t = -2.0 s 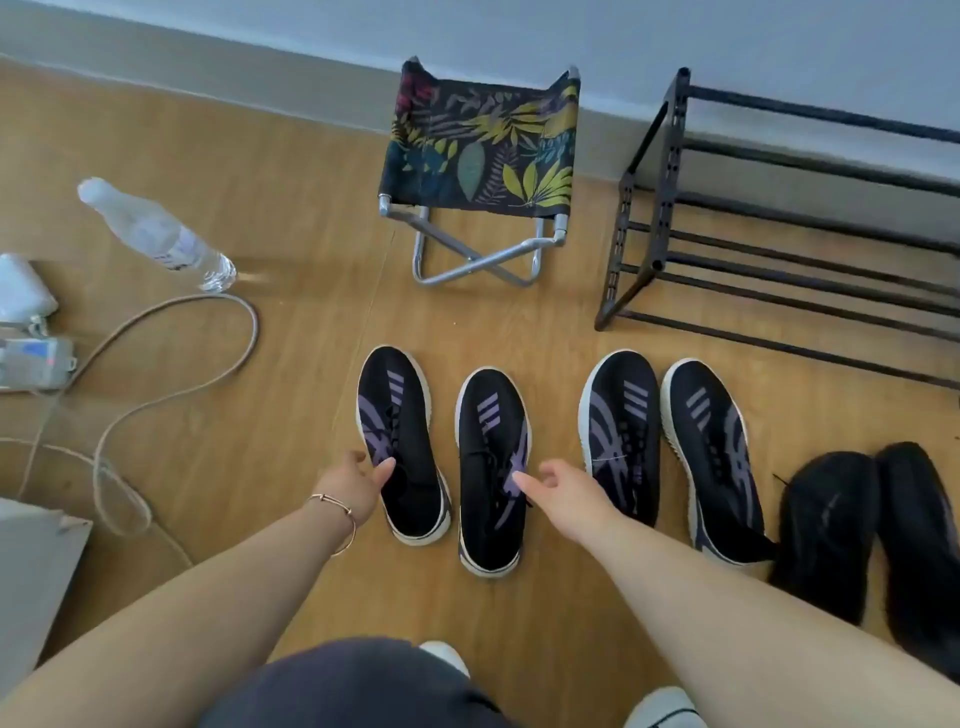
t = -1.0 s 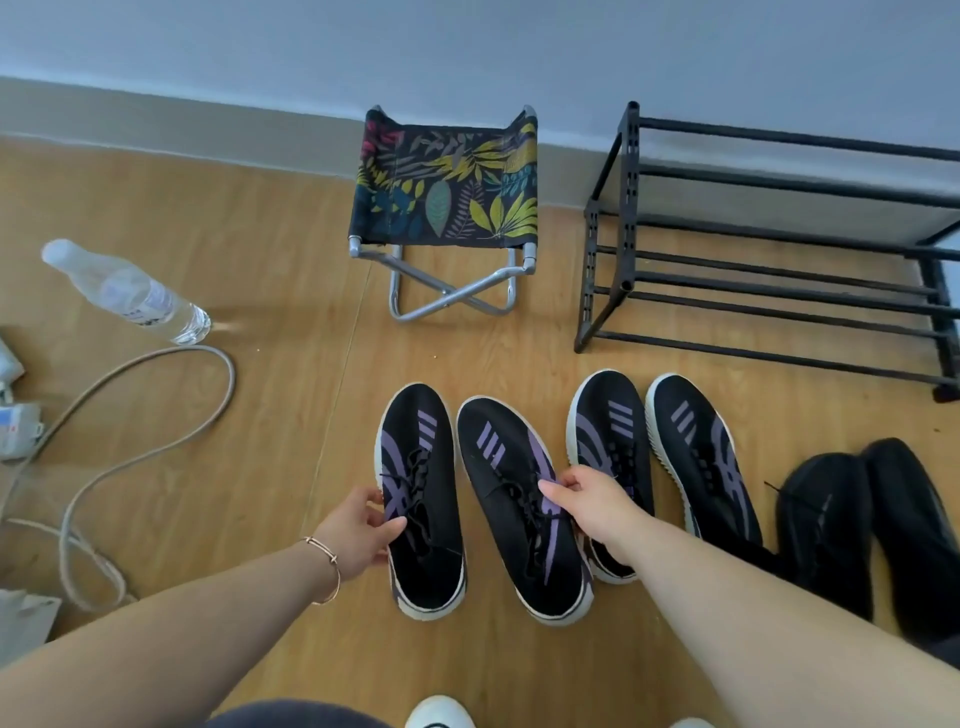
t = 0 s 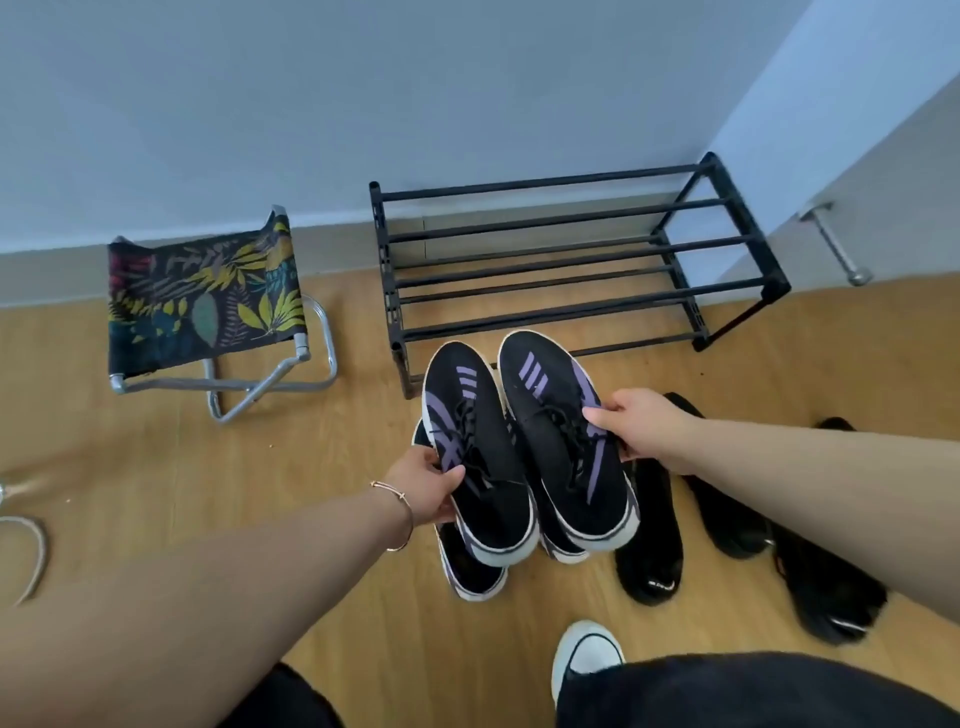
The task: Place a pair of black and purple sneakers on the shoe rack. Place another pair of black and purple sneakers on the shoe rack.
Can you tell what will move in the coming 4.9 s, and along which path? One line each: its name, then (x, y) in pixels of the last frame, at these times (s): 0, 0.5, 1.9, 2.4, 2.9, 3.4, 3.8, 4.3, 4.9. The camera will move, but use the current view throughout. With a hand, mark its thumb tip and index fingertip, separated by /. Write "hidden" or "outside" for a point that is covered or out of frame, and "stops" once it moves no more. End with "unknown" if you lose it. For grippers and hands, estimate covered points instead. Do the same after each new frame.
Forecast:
black and purple sneaker: (477, 450) (460, 403) (454, 348) (452, 330) (446, 309) stops
black and purple sneaker: (567, 440) (529, 400) (515, 328) (514, 314) (507, 301) stops
black and purple sneaker: (462, 552) (462, 552) (462, 552) (462, 552) (462, 552) (462, 552) (462, 552) (462, 552) (489, 493)
black and purple sneaker: (555, 533) (555, 533) (555, 533) (555, 533) (555, 533) (555, 533) (555, 533) (555, 533) (535, 478)
left hand: (461, 469)/(454, 468) (445, 412)/(432, 403) (451, 393)/(431, 390) (445, 381)/(424, 376) (448, 360)/(426, 357) (463, 386)/(431, 359) (477, 429)/(442, 385) (470, 514)/(425, 513) (469, 523)/(454, 517)
right hand: (583, 406)/(588, 421) (546, 381)/(546, 394) (538, 357)/(539, 359) (535, 369)/(539, 349) (537, 353)/(539, 333) (540, 376)/(544, 345) (534, 433)/(536, 381) (560, 496)/(568, 473) (555, 497)/(555, 492)

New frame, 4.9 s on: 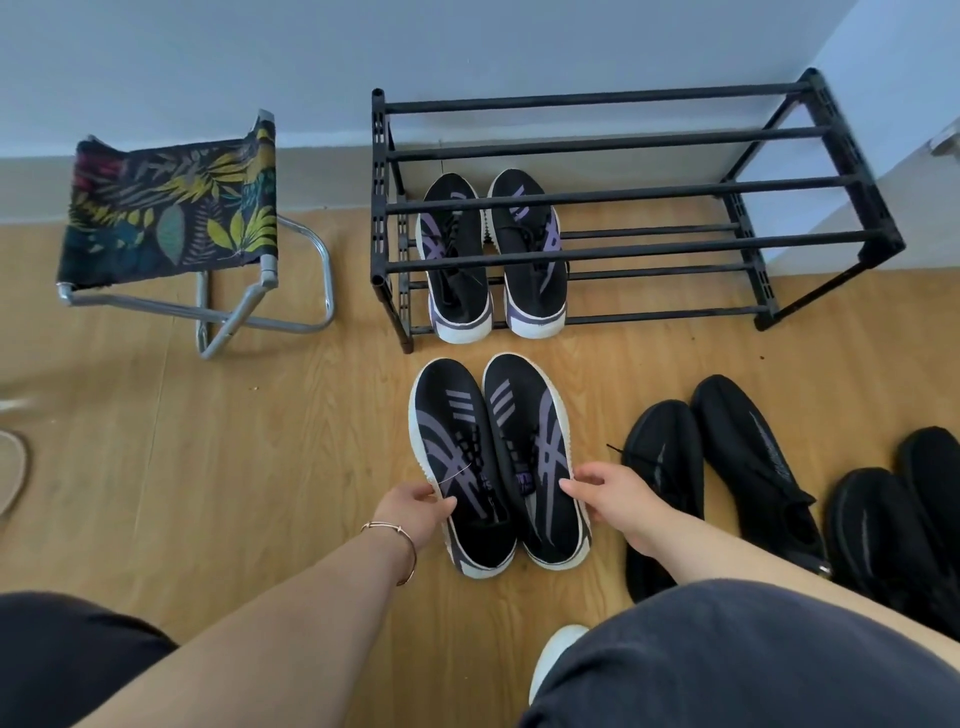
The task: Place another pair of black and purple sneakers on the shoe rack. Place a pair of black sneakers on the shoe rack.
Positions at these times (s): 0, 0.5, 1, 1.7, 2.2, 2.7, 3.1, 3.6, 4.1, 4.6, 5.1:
black and purple sneaker: (461, 465) (469, 460) (471, 318) (456, 225) (453, 217) (434, 166) (432, 166) (424, 159) stops
black and purple sneaker: (535, 458) (559, 460) (585, 322) (553, 228) (550, 219) (531, 162) (527, 156) stops
left hand: (455, 499)/(442, 490) (449, 502)/(450, 490) (440, 368)/(445, 351) (422, 240)/(412, 227) (460, 299)/(422, 260) (430, 227)/(398, 194) (428, 226)/(392, 196) (461, 202)/(416, 106) (567, 148)/(539, 39) (697, 318)/(677, 240) (645, 468)/(608, 441)
right hand: (558, 483)/(562, 477) (599, 489)/(588, 484) (634, 362)/(614, 362) (598, 235)/(594, 230) (565, 322)/(592, 259) (545, 238)/(572, 188) (541, 232)/(570, 183) (559, 229)/(597, 150) (664, 172)/(729, 47) (781, 337)/(810, 275) (792, 449)/(799, 421)

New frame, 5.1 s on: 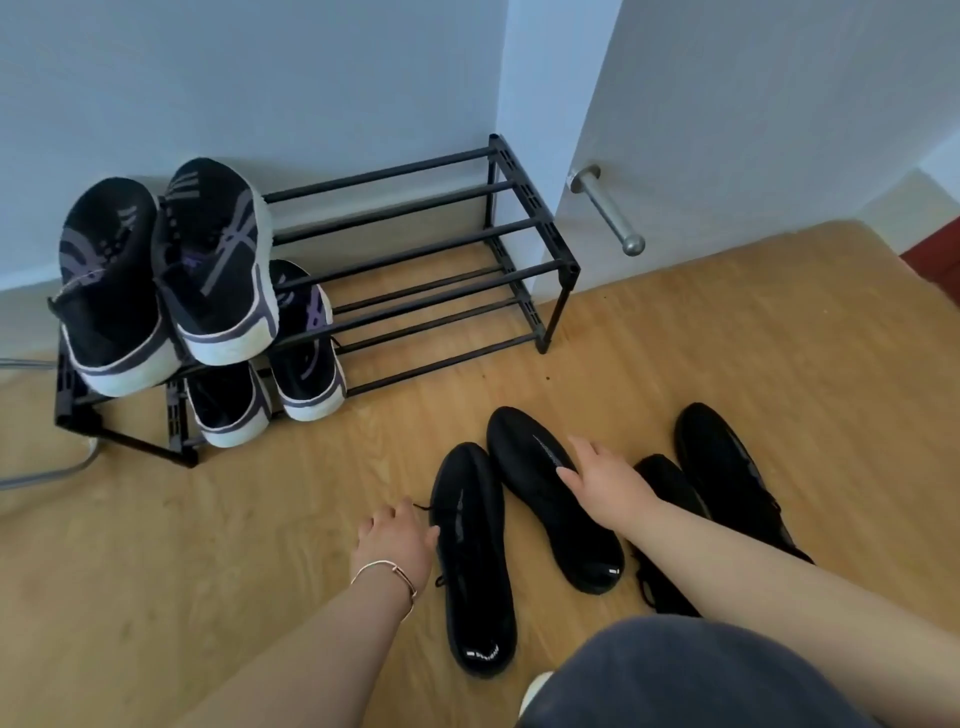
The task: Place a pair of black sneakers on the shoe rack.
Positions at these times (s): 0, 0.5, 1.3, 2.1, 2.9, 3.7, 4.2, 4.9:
black sneaker: (473, 555) (480, 551) (417, 424) (419, 392) (415, 370) (393, 309) stops
black sneaker: (554, 498) (538, 507) (487, 406) (485, 380) (478, 358) (455, 292) stops
left hand: (434, 522)/(406, 502) (472, 576)/(441, 564) (403, 446)/(397, 443) (439, 464)/(413, 466) (430, 424)/(416, 436) (388, 358)/(377, 363) (392, 365)/(375, 364) (500, 426)/(457, 362)
right hand: (561, 463)/(572, 432) (556, 511)/(565, 513) (507, 402)/(517, 398) (521, 442)/(530, 423) (519, 409)/(525, 409) (499, 348)/(505, 335) (486, 345)/(496, 327) (583, 424)/(613, 367)

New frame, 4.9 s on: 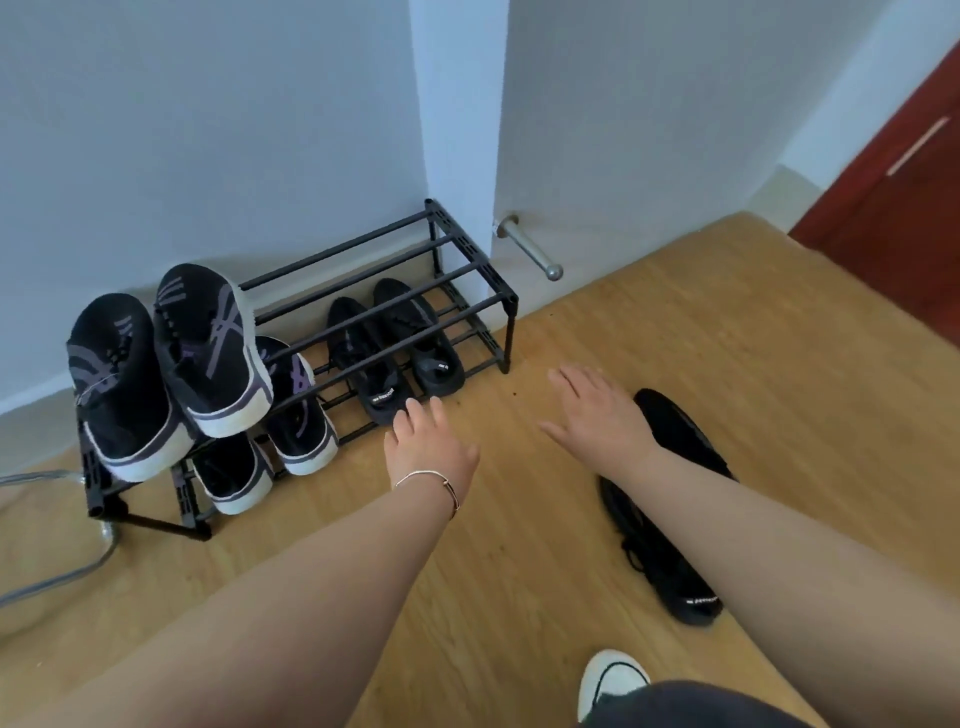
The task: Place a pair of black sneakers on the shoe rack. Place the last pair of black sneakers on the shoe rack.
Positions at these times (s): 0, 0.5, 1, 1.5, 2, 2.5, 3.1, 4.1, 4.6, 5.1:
black sneaker: (660, 548) (660, 548) (660, 548) (640, 521) (514, 481) (499, 475) (476, 487) (338, 334) (345, 319) (344, 320)
black sneaker: (682, 435) (682, 435) (682, 435) (658, 472) (568, 480) (557, 481) (544, 492) (436, 328) (418, 314) (420, 312)
left hand: (474, 439)/(428, 393) (583, 455)/(531, 423) (629, 497)/(583, 494) (619, 492)/(603, 499) (486, 459)/(471, 456) (511, 503)/(494, 512) (483, 514)/(464, 521) (343, 362)/(334, 375) (343, 343)/(346, 351) (391, 377)/(340, 367)
right hand: (539, 421)/(555, 371) (679, 422)/(699, 391) (710, 444)/(728, 442) (694, 453)/(696, 459) (594, 459)/(602, 460) (585, 485)/(589, 497) (566, 502)/(567, 511) (450, 335)/(448, 348) (436, 304)/(437, 322) (438, 374)/(452, 316)

